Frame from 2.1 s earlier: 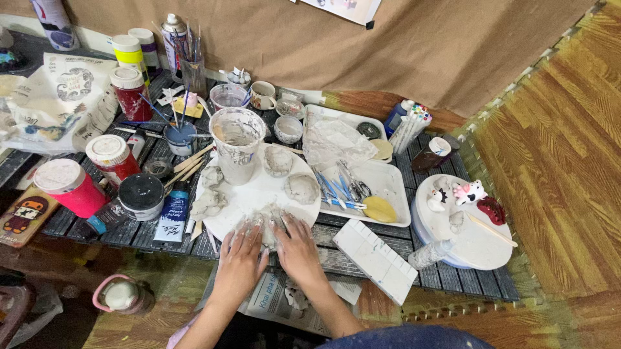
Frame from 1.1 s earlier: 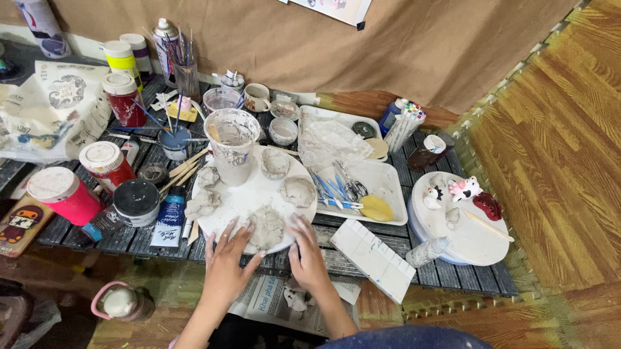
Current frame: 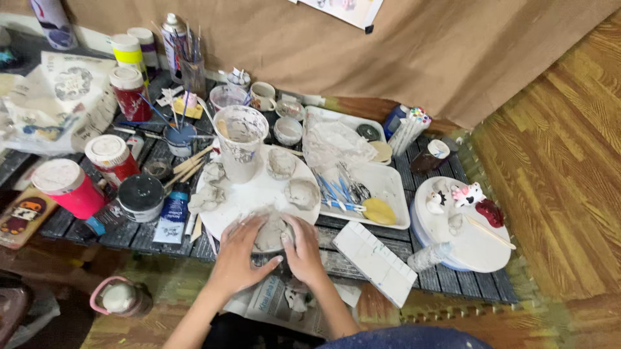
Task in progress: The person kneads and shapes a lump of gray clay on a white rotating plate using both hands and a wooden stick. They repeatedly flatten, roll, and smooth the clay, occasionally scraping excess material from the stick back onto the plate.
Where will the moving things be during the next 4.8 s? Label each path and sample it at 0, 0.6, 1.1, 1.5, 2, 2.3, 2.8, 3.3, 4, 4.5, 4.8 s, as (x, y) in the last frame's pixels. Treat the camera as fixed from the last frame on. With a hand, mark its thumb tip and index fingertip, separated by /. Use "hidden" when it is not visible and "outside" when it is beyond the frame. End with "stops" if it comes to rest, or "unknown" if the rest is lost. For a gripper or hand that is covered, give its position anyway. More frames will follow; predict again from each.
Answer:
clay-smeared plastic cup: (241, 143) (241, 143) (241, 143) (241, 143) (241, 143) (241, 143) (241, 143) (258, 146) (271, 250) (265, 274) (263, 271)
flat wooden stick: (223, 129) (223, 129) (223, 129) (223, 129) (223, 129) (223, 129) (223, 129) (245, 132) (263, 193) (283, 259) (288, 253)
small gray clay bowl: (281, 163) (281, 163) (281, 163) (281, 163) (281, 163) (281, 163) (291, 167) (277, 192) stops
flattened gray clay lump: (271, 232) (266, 225) (266, 225) (266, 225) (266, 225) (258, 225) stops
left hand: (277, 261)/(262, 218) (276, 246)/(263, 214) (289, 222)/(277, 191) (287, 220)/(274, 189) (254, 251)/(251, 227) (254, 253)/(244, 224) (237, 245)/(230, 222) (258, 178)/(219, 131) (277, 260)/(254, 213) (257, 276)/(241, 239) (258, 273)/(244, 238)
right hand: (287, 238)/(286, 215) (282, 236)/(279, 212) (306, 228)/(310, 207) (303, 229)/(305, 208) (289, 238)/(282, 221) (303, 198)/(309, 180) (280, 181)/(296, 142) (269, 210)/(274, 168) (259, 263)/(259, 237) (275, 268)/(272, 255) (296, 267)/(295, 258)

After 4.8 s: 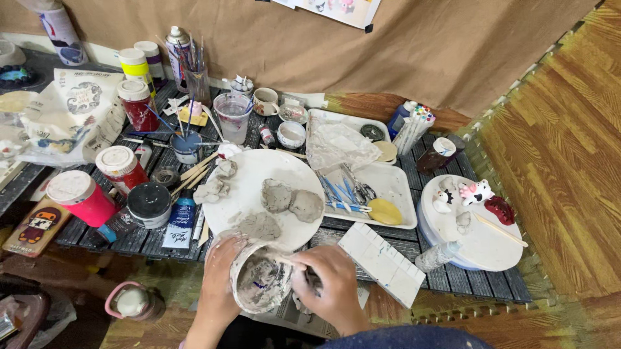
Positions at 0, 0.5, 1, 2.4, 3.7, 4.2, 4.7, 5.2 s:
clay-smeared plastic cup: (260, 276) (255, 271) (248, 271) (247, 261) (230, 236) (230, 235) (213, 187) (260, 112)
flat wooden stick: (279, 259) (269, 268) (258, 278) hidden (297, 242) (297, 204) (295, 203) (298, 199)
left hand: (260, 276)/(245, 242) (259, 277)/(248, 248) (258, 279)/(238, 247) (252, 272)/(261, 253) (241, 257)/(213, 216) (244, 259)/(208, 218) (244, 209)/(201, 166) (281, 132)/(249, 102)
right hand: (298, 270)/(296, 261) (280, 295)/(279, 281) (268, 286)/(267, 271) (271, 269)/(263, 267) (324, 245)/(315, 240) (315, 212)/(312, 205) (315, 215)/(313, 205) (313, 207)/(314, 193)

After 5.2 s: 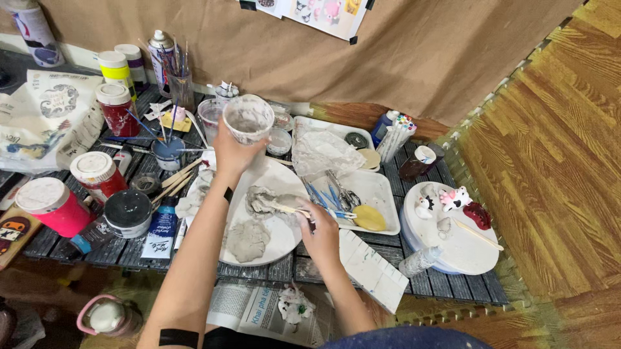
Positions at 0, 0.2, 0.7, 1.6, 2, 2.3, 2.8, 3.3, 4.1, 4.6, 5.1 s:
clay-smeared plastic cup: (247, 122) (260, 135) (259, 144) stops
flat wooden stick: (285, 208) (280, 208) (285, 209) (307, 225) (320, 221) (308, 225) (323, 220) (299, 229) (303, 234) (306, 216) (295, 233)
small gray clay bowl: (260, 201) (260, 201) (264, 208) (264, 230) (263, 235) (278, 249) (273, 248) (275, 250) (269, 257) (269, 239) (263, 232)
left hand: (268, 141)/(236, 111) (272, 161)/(242, 118) (268, 228)/(263, 180) (270, 252)/(270, 202) (269, 256)/(262, 199) (281, 270)/(278, 213) (279, 275)/(270, 210) (278, 278)/(274, 211) (269, 285)/(277, 219) (274, 264)/(270, 203) (273, 253)/(260, 196)
right hand: (300, 216)/(300, 202) (293, 214)/(285, 207) (300, 212)/(293, 208) (329, 228)/(328, 226) (349, 220)/(342, 216) (327, 215)/(319, 212) (346, 209)/(339, 207) (321, 218)/(315, 215) (336, 216)/(324, 216) (346, 210)/(336, 209) (337, 236)/(325, 236)

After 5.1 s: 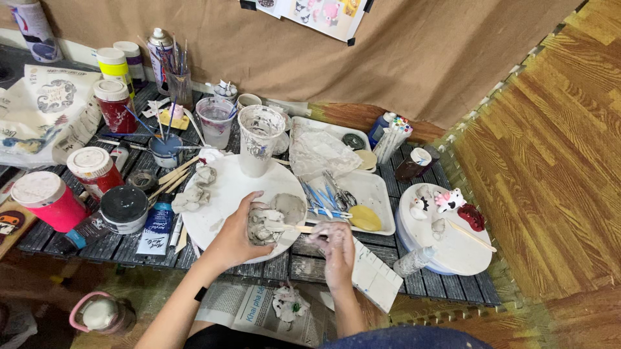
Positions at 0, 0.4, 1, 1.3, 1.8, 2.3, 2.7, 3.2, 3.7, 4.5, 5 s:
clay-smeared plastic cup: (259, 140) (259, 140) (259, 140) (258, 136) (264, 184) (272, 188) (276, 188) (274, 185) (207, 132) (266, 134) (266, 134)
flat wooden stick: (296, 228) (296, 223) (318, 205) (318, 205) (288, 199) hidden hidden hidden (306, 203) (284, 198) (266, 207)
small gray clay bowl: (265, 226) (259, 216) (256, 194) stops
left hand: (274, 247)/(262, 191) (273, 234)/(253, 182) (267, 184)/(225, 148) (269, 163)/(243, 127) (263, 198)/(249, 167) (261, 197)/(252, 176) (261, 197)/(261, 180) (256, 191)/(275, 184) (222, 154)/(171, 123) (234, 178)/(231, 155) (249, 215)/(239, 180)
right hand: (337, 231)/(325, 232) (338, 233)/(326, 231) (347, 221)/(341, 212) (339, 218)/(337, 211) (302, 220)/(304, 218) (292, 215)/(288, 199) (286, 212)/(278, 202) (295, 210)/(286, 206) (323, 216)/(314, 207) (301, 209)/(297, 203) (270, 222)/(276, 215)

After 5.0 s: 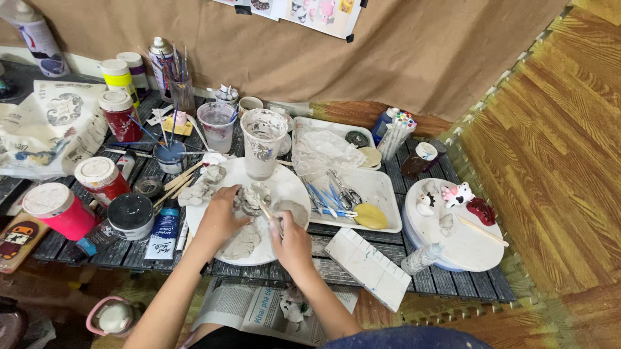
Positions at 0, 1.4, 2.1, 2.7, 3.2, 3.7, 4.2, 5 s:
flat wooden stick: (267, 210) (268, 214) (273, 217) (289, 222) (279, 222) (306, 229) (282, 219) (303, 202)
small gray clay bowl: (253, 199) (246, 200) (248, 199) (245, 207) (244, 214) (245, 215) (250, 223) (247, 220)
left hand: (250, 219)/(239, 185) (244, 219)/(230, 204) (254, 217)/(233, 181) (253, 225)/(220, 177) (255, 232)/(234, 187) (255, 235)/(234, 190) (258, 243)/(242, 195) (258, 237)/(235, 189)
right hand: (271, 225)/(277, 217) (278, 229)/(276, 217) (287, 231)/(279, 218) (294, 227)/(292, 219) (292, 237)/(286, 231) (311, 236)/(307, 227) (296, 220)/(294, 218) (319, 207)/(313, 205)

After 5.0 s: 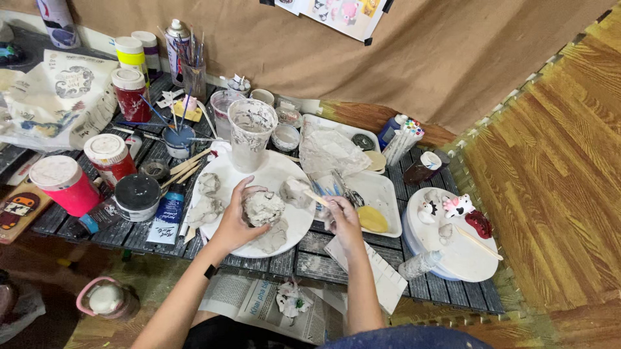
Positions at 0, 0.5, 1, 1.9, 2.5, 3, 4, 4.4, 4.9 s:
clay-smeared plastic cup: (250, 135) (250, 135) (250, 135) (281, 135) (298, 180) (301, 174) (294, 195) (284, 180) (265, 172)
flat wooden stick: (314, 197) (309, 192) (308, 203) (325, 208) (303, 187) hidden hidden (296, 229) (314, 218)
small gray clay bowl: (263, 208) (258, 205) (253, 200) (268, 188) hidden hidden hidden hidden hidden
left hand: (270, 227)/(252, 177) (269, 222)/(245, 176) (263, 217)/(239, 171) (280, 164)/(263, 126) (279, 192)/(269, 159) (289, 194)/(290, 188) (289, 213)/(294, 213) (275, 190)/(279, 187) (250, 191)/(239, 153)
right hand: (331, 203)/(324, 200) (325, 206)/(320, 199) (322, 217)/(318, 207) (334, 225)/(327, 213) (311, 204)/(314, 192) (296, 219)/(304, 212) (297, 225)/(296, 227) (302, 236)/(294, 238) (328, 232)/(316, 226)

